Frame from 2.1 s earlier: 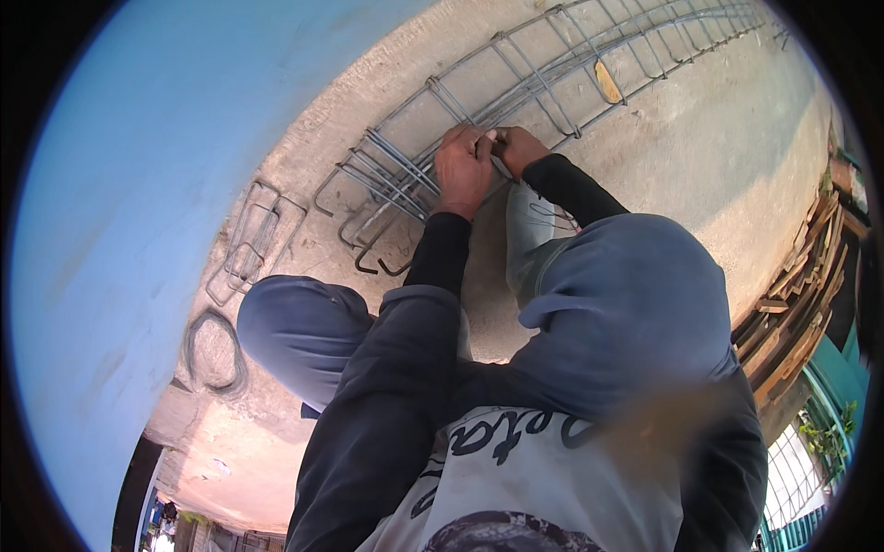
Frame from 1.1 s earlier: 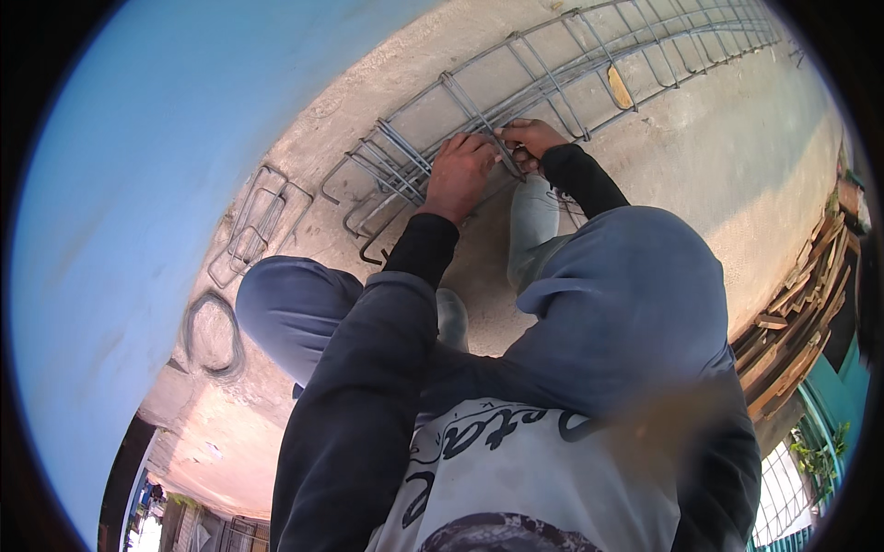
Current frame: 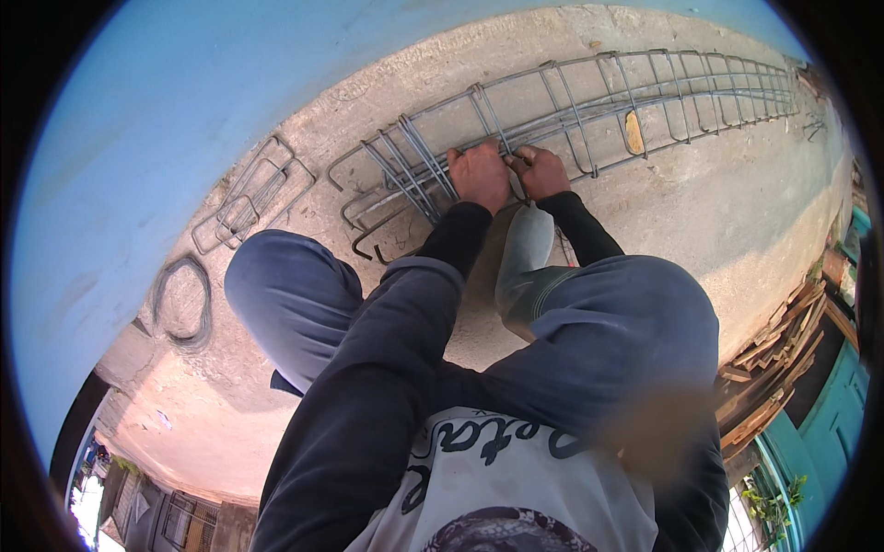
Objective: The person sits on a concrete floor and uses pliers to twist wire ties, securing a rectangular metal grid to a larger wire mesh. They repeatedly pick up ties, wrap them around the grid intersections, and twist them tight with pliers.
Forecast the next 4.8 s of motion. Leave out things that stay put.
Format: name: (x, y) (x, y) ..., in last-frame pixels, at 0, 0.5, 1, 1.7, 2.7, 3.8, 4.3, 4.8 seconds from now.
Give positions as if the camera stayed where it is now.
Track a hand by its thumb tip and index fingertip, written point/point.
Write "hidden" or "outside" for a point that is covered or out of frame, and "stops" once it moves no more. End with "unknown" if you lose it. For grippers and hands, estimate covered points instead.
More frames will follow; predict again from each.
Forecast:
long-handled pliers: (565, 248) (565, 248) (565, 248) (565, 248) (565, 248) (670, 169) (566, 114) (551, 139)
thin tie wire: (514, 161) (514, 160) (510, 159) (536, 167) (572, 196) (589, 197) stops
left hand: (500, 163)/(497, 152) (504, 156)/(491, 143) (498, 147)/(488, 140) (509, 167)/(505, 153) (515, 161)/(506, 154) (474, 170)/(444, 100) (467, 154)/(441, 96) (465, 152)/(439, 97)
right hand: (508, 159)/(513, 156) (509, 159)/(514, 159) (509, 160)/(515, 160) (545, 178)/(541, 174) (539, 157)/(536, 171) (666, 201)/(651, 156) (566, 128)/(539, 114) (568, 148)/(558, 132)

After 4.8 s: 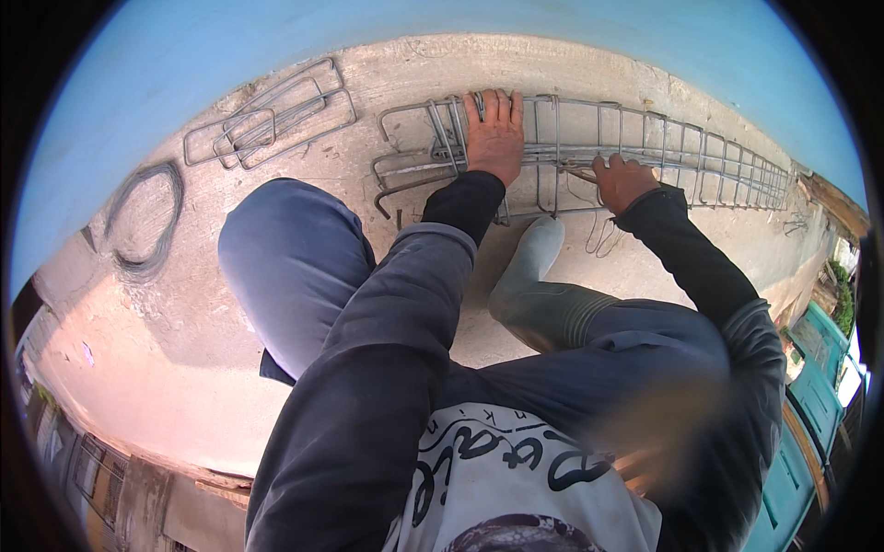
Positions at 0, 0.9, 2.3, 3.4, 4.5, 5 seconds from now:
long-handled pliers: (597, 168) (601, 183) (617, 188) (619, 208) (663, 177) (660, 176)
thin tie wire: (601, 230) (612, 238) hidden hidden (600, 238) (585, 154)
left hand: (509, 150)/(513, 92) (578, 163)/(592, 169) (583, 152)/(596, 162) (585, 159)/(607, 164) (623, 172)/(636, 205) (590, 153)/(581, 158)
right hand: (606, 181)/(600, 165) (616, 216)/(608, 185) (647, 199)/(648, 183) (624, 224)/(633, 244) (661, 208)/(681, 195) (620, 134)/(606, 138)

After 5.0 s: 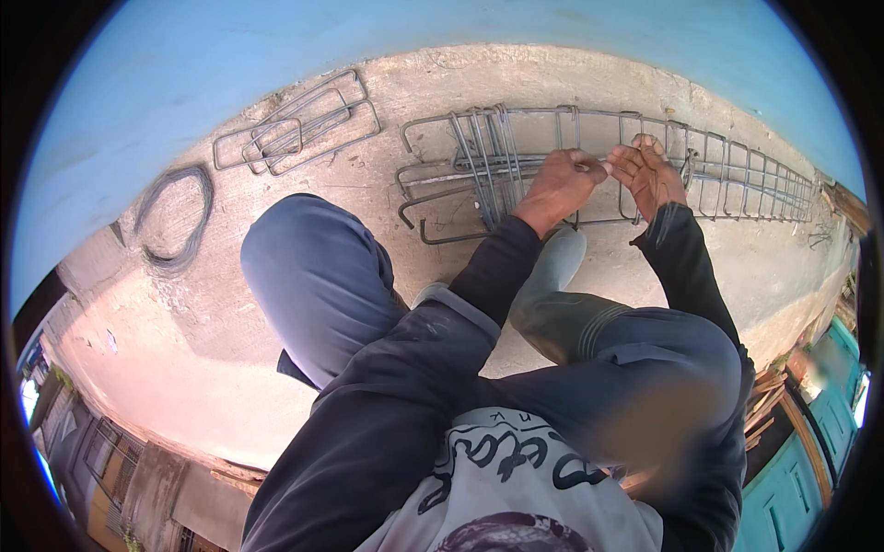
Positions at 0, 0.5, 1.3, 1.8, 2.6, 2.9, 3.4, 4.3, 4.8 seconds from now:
thin tie wire: (602, 163) (542, 172) (572, 156) (590, 148) (584, 152) stops
bunch of rectangular rebar stirrups: (477, 168) (475, 176) (463, 175) (464, 176) (283, 186) (283, 132) (300, 109) stops
rectangular rebar stirrup: hidden hidden (498, 169) (498, 169) (498, 169) (498, 169) (501, 170) (451, 175) (443, 176)
left hand: (605, 162)/(597, 167) (490, 146)/(486, 150) (469, 137)/(469, 153) (466, 141)/(462, 156) (289, 173)/(279, 187) (289, 124)/(288, 107) (505, 147)/(500, 159) (446, 154)/(435, 167) (444, 150)/(439, 162)
right hand: (636, 142)/(623, 146) (530, 165)/(524, 172) (515, 182)/(509, 171) (537, 168)/(533, 160) (532, 170)/(526, 162) (535, 168)/(527, 161) (534, 169)/(526, 164) (533, 172)/(527, 167) (531, 169)/(531, 171)

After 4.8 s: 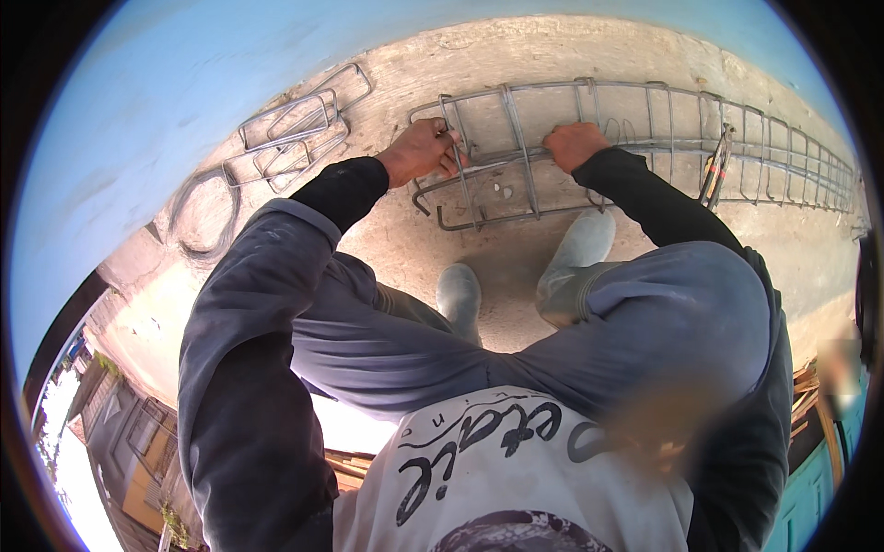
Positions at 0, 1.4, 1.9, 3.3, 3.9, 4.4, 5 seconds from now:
thin tie wire: (616, 132) (612, 128) (622, 184) hidden hidden hidden hidden
rectangular rebar stirrup: (461, 160) (380, 199) (320, 213) stops
left hand: (461, 133)/(459, 145) (355, 179)/(359, 192) (390, 111)/(375, 115) (502, 95)/(497, 92) (506, 94)/(499, 91) (523, 91)/(516, 86) (521, 93)/(511, 84)
right hand: (559, 149)/(560, 151) (560, 152)/(555, 148) (557, 150)/(556, 147) (520, 218)/(525, 221) (532, 226)/(533, 220) (532, 211)/(542, 216) (532, 211)/(544, 214)

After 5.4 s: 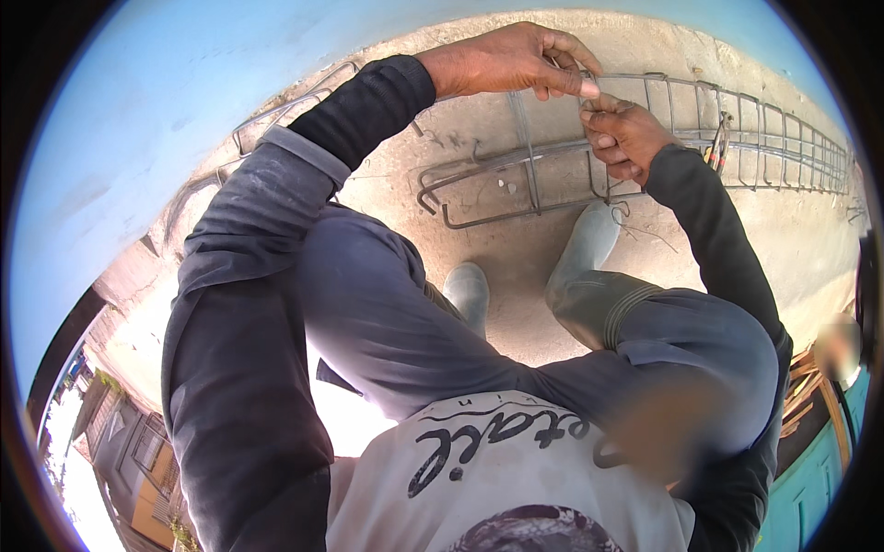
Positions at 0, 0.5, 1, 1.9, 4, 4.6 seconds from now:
thin tie wire: (602, 138) (583, 100) (567, 126) (526, 85) (512, 87) (519, 87)
left hand: (596, 97)/(587, 72) (573, 116)/(569, 109) (513, 58)/(514, 65) (517, 65)/(508, 69) (501, 97)/(504, 83) (509, 86)/(505, 82)
right hand: (579, 117)/(574, 122) (533, 126)/(529, 135) (555, 102)/(530, 109) (523, 89)/(517, 95) (516, 94)/(525, 102) (518, 97)/(528, 106)

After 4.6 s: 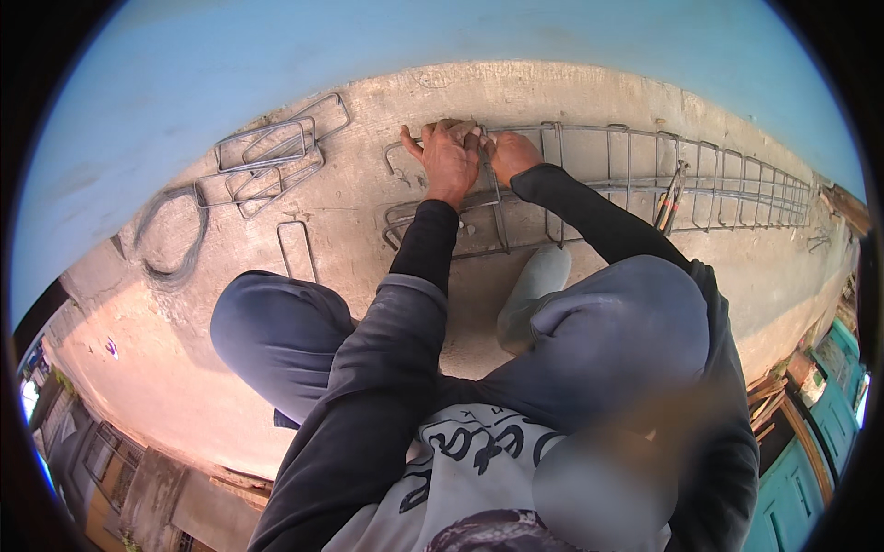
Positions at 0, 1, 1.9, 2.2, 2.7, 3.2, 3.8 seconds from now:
long-handled pliers: (671, 197) (671, 197) (671, 197) (671, 197) (673, 208) (680, 203) (524, 102)
thin tie wire: (483, 135) (481, 125) (485, 121) (476, 103) (463, 86) (463, 86) (476, 87)
left hand: (475, 133)/(471, 128) (488, 130)/(473, 128) (483, 131)/(476, 131) (483, 129)/(472, 130) (488, 146)/(469, 131) stops
right hand: (482, 144)/(490, 152) (469, 108)/(472, 113) (504, 123)/(503, 122) (471, 106)/(471, 119) (668, 208)/(685, 203) (668, 220)/(668, 220) (599, 103)/(551, 92)

